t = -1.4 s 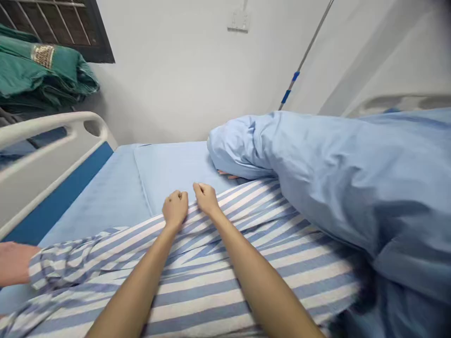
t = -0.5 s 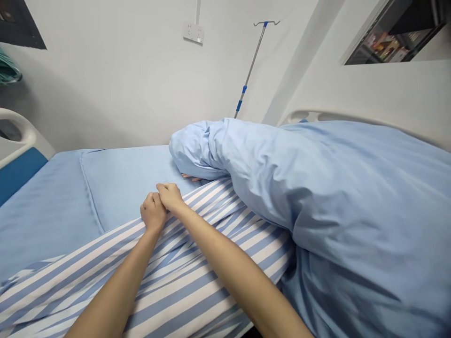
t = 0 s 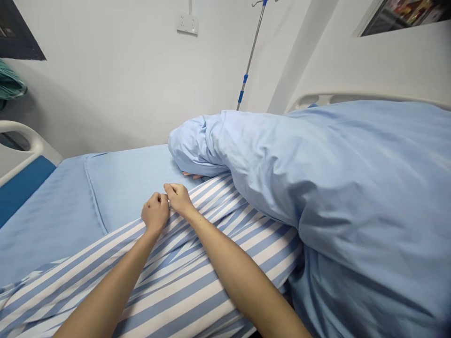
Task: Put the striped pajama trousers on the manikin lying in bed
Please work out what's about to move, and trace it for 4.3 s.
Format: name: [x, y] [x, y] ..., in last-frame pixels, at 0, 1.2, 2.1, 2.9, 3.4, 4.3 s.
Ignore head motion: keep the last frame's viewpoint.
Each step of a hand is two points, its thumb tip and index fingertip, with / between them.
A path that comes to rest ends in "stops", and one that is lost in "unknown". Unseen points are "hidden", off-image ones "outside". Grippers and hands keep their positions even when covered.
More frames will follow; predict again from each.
left hand: [161, 196]/[164, 205] [179, 187]/[183, 194] [191, 176]/[195, 183] [198, 160]/[204, 167] unknown
right hand: [166, 185]/[171, 198] [184, 180]/[189, 191] [195, 168]/[195, 177] [205, 164]/[205, 174] [211, 162]/[211, 172] [217, 164]/[211, 171]

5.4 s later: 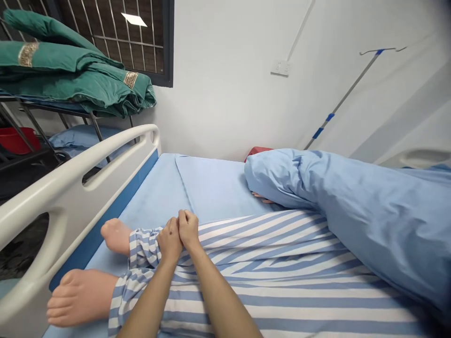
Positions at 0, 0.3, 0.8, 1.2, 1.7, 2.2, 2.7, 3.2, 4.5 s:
left hand: [177, 224]/[178, 225] [176, 222]/[177, 227] [175, 207]/[174, 216] [179, 213]/[181, 223] [187, 214]/[187, 223] [192, 212]/[191, 223] [197, 206]/[199, 215] [197, 207]/[200, 216] [216, 206]/[217, 215]
right hand: [180, 209]/[183, 222] [181, 211]/[184, 224] [181, 210]/[179, 223] [184, 209]/[183, 221] [191, 209]/[190, 221] [196, 208]/[198, 221] [205, 203]/[204, 217] [203, 203]/[201, 217] [226, 202]/[222, 214]

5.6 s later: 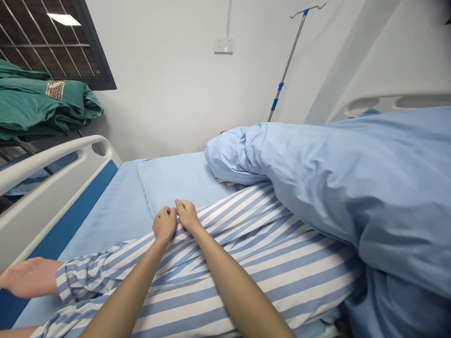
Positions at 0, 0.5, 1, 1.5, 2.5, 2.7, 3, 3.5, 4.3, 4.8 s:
left hand: [172, 209]/[174, 218] [177, 202]/[181, 208] [178, 204]/[181, 208] [180, 205]/[183, 211] [199, 199]/[202, 204] [200, 200]/[201, 204] [203, 200]/[204, 207] [202, 194]/[205, 203] [211, 191]/[214, 197] [216, 194]/[218, 201]
right hand: [178, 199]/[180, 212] [183, 194]/[185, 206] [182, 195]/[184, 208] [194, 192]/[198, 206] [205, 186]/[208, 197] [201, 189]/[206, 201] [205, 187]/[211, 199] [214, 185]/[215, 199] [216, 184]/[217, 196] [226, 183]/[226, 194]

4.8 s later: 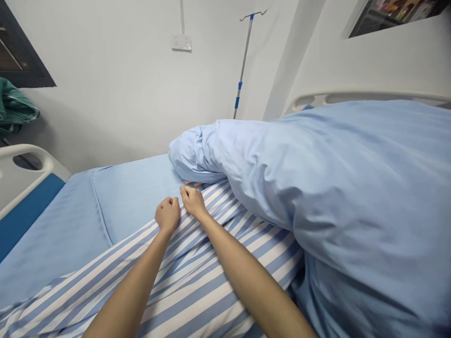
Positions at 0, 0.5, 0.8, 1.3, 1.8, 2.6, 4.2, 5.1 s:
blue and white striped pajama trousers: [175, 272] [175, 272] [175, 272] [175, 272] [175, 272] [175, 272] [175, 272] [170, 264]
left hand: [173, 201]/[176, 209] [184, 184]/[188, 190] [186, 189]/[190, 197] [187, 191]/[192, 198] [190, 193]/[193, 200] [195, 181]/[200, 187] [209, 183]/[210, 186] [20, 312]/[44, 298]
right hand: [181, 189]/[183, 200] [190, 181]/[189, 193] [190, 181]/[190, 194] [186, 182]/[189, 193] [194, 181]/[192, 190] [199, 177]/[199, 188] [212, 173]/[211, 182] [101, 279]/[103, 289]

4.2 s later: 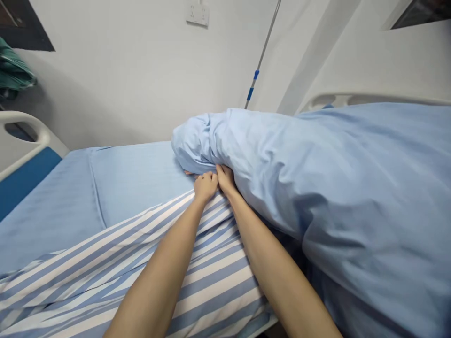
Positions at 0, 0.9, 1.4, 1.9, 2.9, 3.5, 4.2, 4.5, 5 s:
blue and white striped pajama trousers: [173, 255] [158, 256] [144, 282] [144, 282] [143, 288] [147, 280] [152, 272] stops
left hand: [213, 175]/[213, 179] [7, 283]/[33, 272] outside unknown
right hand: [217, 166]/[215, 174] [91, 261]/[92, 270] outside [73, 324]/[81, 331] [75, 330]/[83, 335] [79, 326]/[82, 330] outside outside outside

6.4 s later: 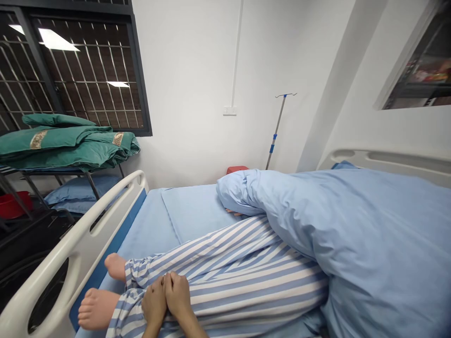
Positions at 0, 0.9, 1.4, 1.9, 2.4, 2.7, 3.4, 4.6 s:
left hand: [162, 284]/[163, 280] [160, 285]/[160, 277] [163, 284]/[162, 279] [162, 286]/[163, 280] [162, 285]/[163, 280] [167, 263]/[168, 275] [171, 273]/[175, 280] [182, 260]/[180, 271]
right hand: [170, 275]/[166, 289] [170, 274]/[166, 285] [170, 275]/[166, 287] [169, 269]/[166, 283] [169, 275]/[167, 286] [175, 270]/[168, 283] [177, 269]/[170, 283] [184, 267]/[176, 277]

